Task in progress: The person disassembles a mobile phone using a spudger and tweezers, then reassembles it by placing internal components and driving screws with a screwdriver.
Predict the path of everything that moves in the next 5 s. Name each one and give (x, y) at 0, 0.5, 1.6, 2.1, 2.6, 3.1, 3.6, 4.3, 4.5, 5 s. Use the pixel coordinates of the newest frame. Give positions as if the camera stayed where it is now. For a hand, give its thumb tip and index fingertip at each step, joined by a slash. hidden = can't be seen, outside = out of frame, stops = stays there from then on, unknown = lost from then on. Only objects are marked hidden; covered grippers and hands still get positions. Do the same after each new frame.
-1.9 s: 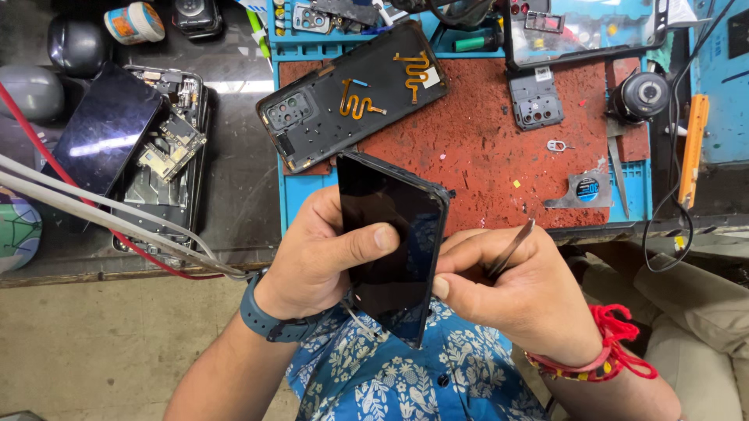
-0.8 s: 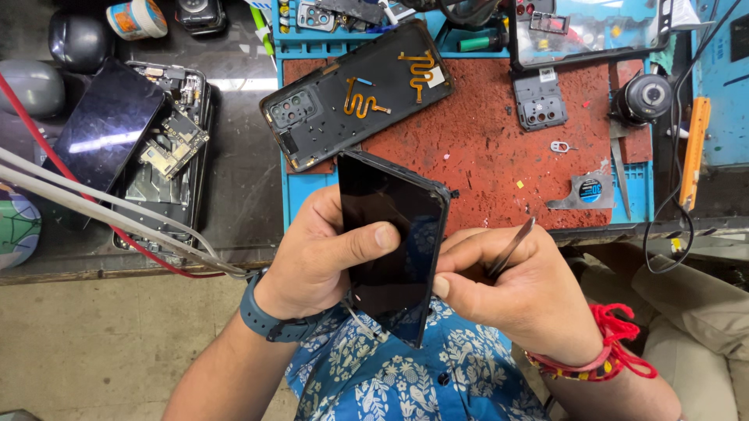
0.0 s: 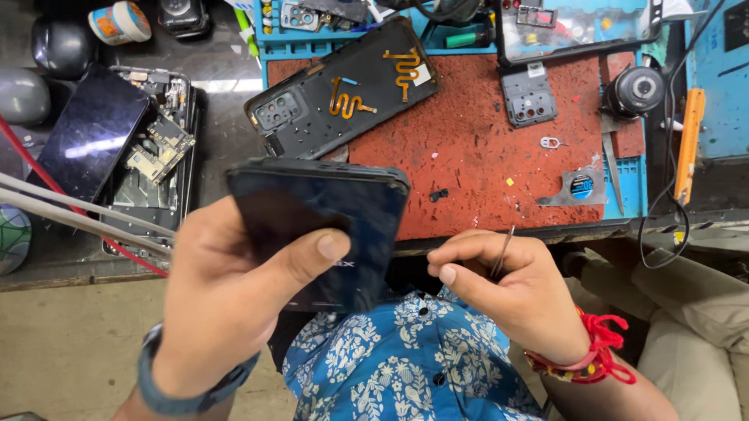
opened smartphone: (322, 234) (365, 201) (408, 201) (404, 207) (410, 213) stops
metal tweezers: (503, 254) (518, 236) (600, 216) (539, 219) (483, 221) (482, 244) (483, 240) (473, 224) (545, 233) (550, 230)
tiny black phone component: (439, 195) (439, 195) (556, 197) (546, 193) (468, 184) (467, 189) (466, 192) hidden hidden hidden
left hand: (336, 244)/(334, 212) (368, 227)/(372, 185) (457, 217)/(467, 176) (468, 253)/(460, 189) (462, 250)/(454, 204) (442, 252)/(456, 196) (442, 251)/(457, 195) (437, 266)/(451, 223) (446, 274)/(468, 224) (462, 274)/(481, 230)
right hand: (449, 275)/(436, 263) (487, 220)/(492, 200) (561, 202)/(573, 197) (544, 202)/(555, 197) (473, 193)/(482, 179) (491, 216)/(478, 191) (484, 215)/(479, 193) (471, 216)/(471, 195) (486, 238)/(483, 227) (496, 252)/(493, 247)

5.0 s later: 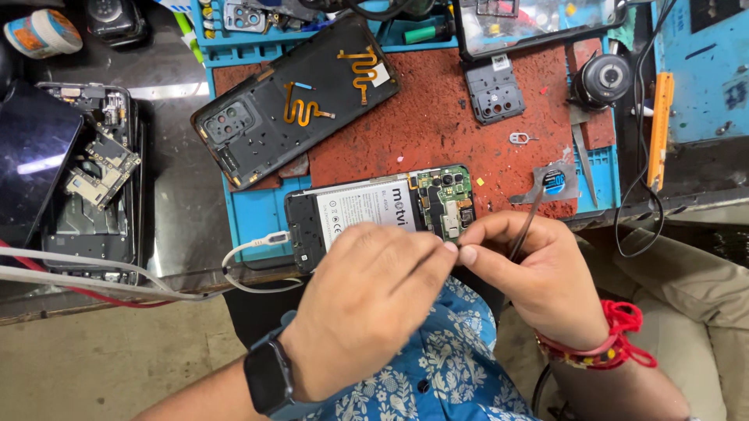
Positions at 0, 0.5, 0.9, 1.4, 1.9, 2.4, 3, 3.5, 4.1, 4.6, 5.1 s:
metal tweezers: (525, 228) (498, 192) (476, 178) (476, 168) stops
left hand: (431, 291)/(448, 244) (418, 208)/(423, 190) (421, 204)/(425, 186) (425, 195)/(427, 183) (419, 210)/(429, 185) (432, 221)/(431, 188) (413, 218)/(427, 187) (424, 201)/(425, 185) (437, 200)/(431, 182) (432, 200)/(425, 185) (437, 205)/(435, 176)
right hand: (471, 254)/(468, 248) (466, 195)/(475, 175) (449, 189)/(454, 165) (450, 182)/(453, 162) stops

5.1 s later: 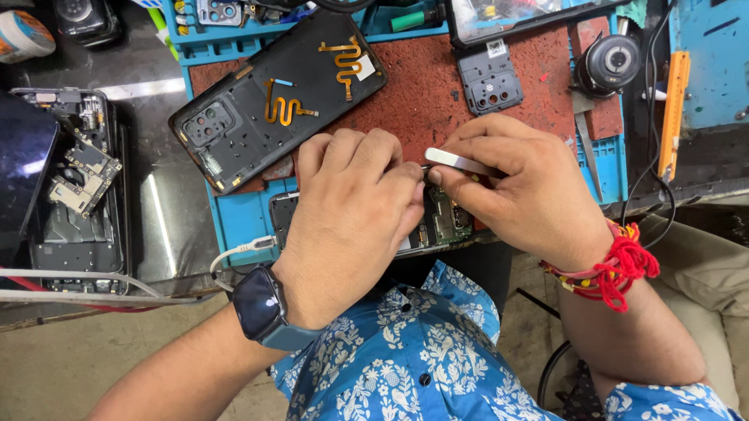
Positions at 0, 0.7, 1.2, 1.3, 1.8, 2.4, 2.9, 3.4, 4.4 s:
metal tweezers: (461, 163) (459, 163) (459, 164) (459, 164) (459, 168) (451, 224) (437, 230) (444, 219) (514, 231)
left hand: (422, 206)/(419, 175) (420, 202)/(412, 189) (421, 208)/(416, 180) (421, 211)/(417, 178) (420, 201)/(416, 184) (418, 189)/(414, 182) (413, 193)/(414, 176) (405, 215)/(412, 186) (415, 215)/(414, 181)
right hand: (440, 179)/(444, 154) (439, 179)/(444, 156) (440, 180)/(444, 155) (440, 181)/(447, 157) (441, 184)/(444, 159) (464, 221)/(445, 197) (457, 221)/(439, 187) (458, 218)/(447, 190) (472, 213)/(501, 223)

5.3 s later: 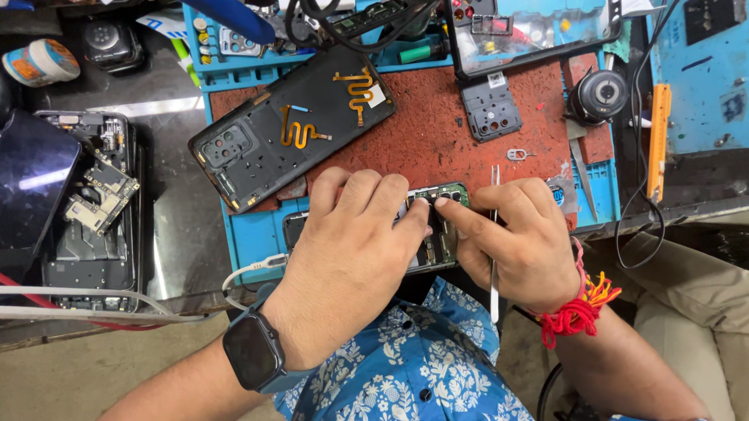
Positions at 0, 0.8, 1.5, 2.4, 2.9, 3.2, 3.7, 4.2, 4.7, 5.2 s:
metal tweezers: (495, 243) (543, 247) (580, 239) (513, 143) (497, 166) (513, 375) (523, 387) (527, 330) (488, 259) (483, 261)
black motherboard cover plate: (490, 109) (490, 109) (490, 109) (485, 103) (471, 246) (461, 338) (451, 308) (450, 278) (436, 228) (434, 227)
left hand: (406, 238)/(417, 203) (406, 239)/(417, 207) (410, 276)/(416, 243) (388, 389)/(385, 369) (400, 392)/(403, 358) (407, 325)/(437, 302) (423, 310)/(433, 278) (422, 296)/(422, 247) (388, 305)/(382, 272) (421, 276)/(414, 225)
right hand: (470, 229)/(444, 203) (515, 216)/(499, 205) (584, 232)/(563, 191) (497, 140)/(508, 104) (550, 167)/(547, 147) (492, 311)/(487, 302) (468, 378)/(460, 313) (468, 322)/(460, 271) (454, 273)/(442, 217) (451, 270)/(442, 221)

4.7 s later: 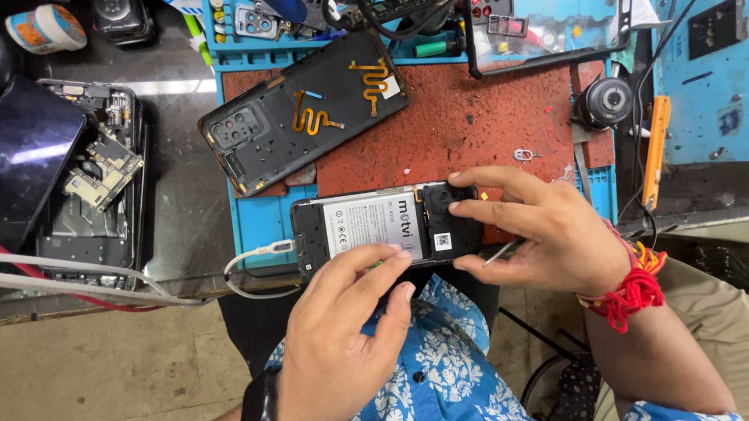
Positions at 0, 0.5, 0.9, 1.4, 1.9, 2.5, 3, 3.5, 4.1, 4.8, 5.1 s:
metal tweezers: (501, 253) (496, 254) (498, 260) (531, 261) (512, 284) (524, 221) (620, 187) (596, 207) (569, 205) (572, 195) (594, 220)
black motherboard cover plate: (452, 220) (452, 218) (452, 219) (451, 217) (453, 217) (455, 215) (456, 213) (459, 215) (467, 213) (482, 173) (459, 205)
left hand: (405, 293)/(402, 259) (436, 266)/(433, 215) (442, 273)/(435, 218) (440, 270)/(450, 216) (435, 265)/(454, 212) (441, 262)/(458, 213) (458, 268)/(458, 208) (462, 271)/(459, 206) (475, 267)/(464, 226) (461, 198)/(463, 165) (420, 197)/(421, 183)
right hand: (465, 266)/(458, 208) (463, 262)/(457, 213) (470, 264)/(456, 214) (481, 261)/(483, 208) (474, 263)/(478, 224) (489, 206)/(484, 185) (560, 178)/(541, 167) (536, 214)/(522, 199) (515, 216)/(512, 193) (519, 199)/(516, 180) (534, 223)/(529, 204)

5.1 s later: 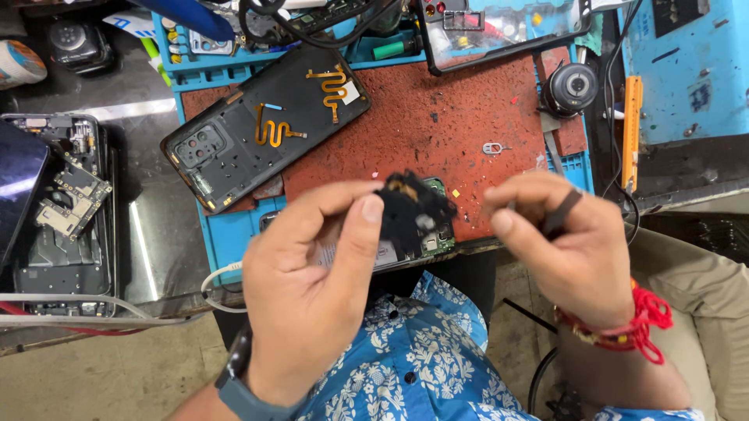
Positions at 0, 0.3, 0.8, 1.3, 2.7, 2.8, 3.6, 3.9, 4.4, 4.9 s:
metal tweezers: (559, 214) (552, 259) (592, 298) (565, 310) (564, 357) (573, 367) outside (593, 375) (543, 254) (525, 227)
black motherboard cover plate: (412, 213) (435, 258) (410, 270) (405, 267) (401, 267) (372, 267) (340, 257) (342, 250) (438, 266) (388, 235)
left hand: (370, 209)/(374, 192) (386, 246)/(400, 235) (410, 271)/(421, 263) (409, 277)/(418, 256) (403, 275)/(413, 257) (369, 275)/(382, 250) (330, 272)/(343, 238) (329, 265)/(349, 229) (427, 322)/(452, 284) (406, 290)/(376, 212)
right hand: (501, 221)/(496, 202) (480, 274)/(475, 256) (739, 284)/(595, 288) (515, 300)/(557, 298) (555, 367)/(561, 353) outside/(552, 406) outside (535, 390)/(532, 404) (476, 274)/(466, 238) (475, 227)/(475, 194)

